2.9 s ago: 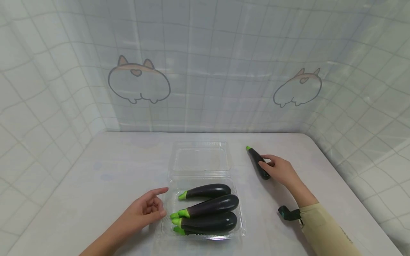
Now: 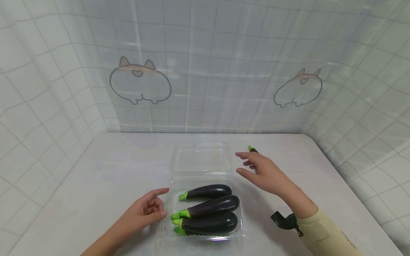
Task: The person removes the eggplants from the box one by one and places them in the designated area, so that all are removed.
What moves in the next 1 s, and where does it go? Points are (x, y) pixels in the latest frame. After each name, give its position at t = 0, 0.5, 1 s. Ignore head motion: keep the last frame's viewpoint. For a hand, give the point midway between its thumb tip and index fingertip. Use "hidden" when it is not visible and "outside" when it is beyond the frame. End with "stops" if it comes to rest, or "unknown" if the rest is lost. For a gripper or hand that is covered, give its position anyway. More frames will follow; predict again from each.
right hand: (232, 164) (221, 176) (212, 189)

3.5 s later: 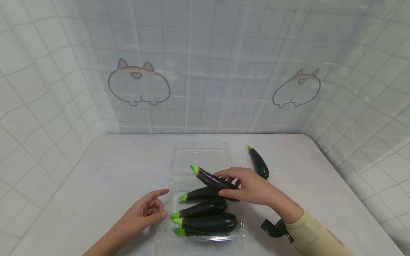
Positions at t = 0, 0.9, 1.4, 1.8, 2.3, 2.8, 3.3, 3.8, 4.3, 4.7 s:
dark purple eggplant: (216, 183) (244, 164) (261, 156) (272, 154) (275, 159) (277, 160) stops
right hand: (212, 187) (239, 164) (256, 155) (267, 153) (271, 155) (274, 156) (273, 156) (273, 156) (275, 153) (271, 147)

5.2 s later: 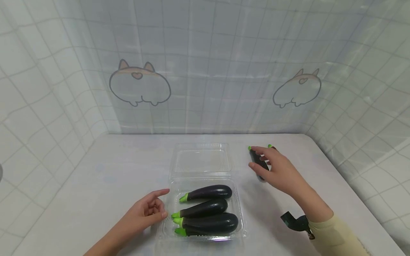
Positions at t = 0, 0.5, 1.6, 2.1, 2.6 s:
dark purple eggplant: (208, 223) (208, 223) (207, 222) (207, 216) (218, 193)
right hand: (247, 157) (220, 184) (206, 229) (206, 222) (217, 199)

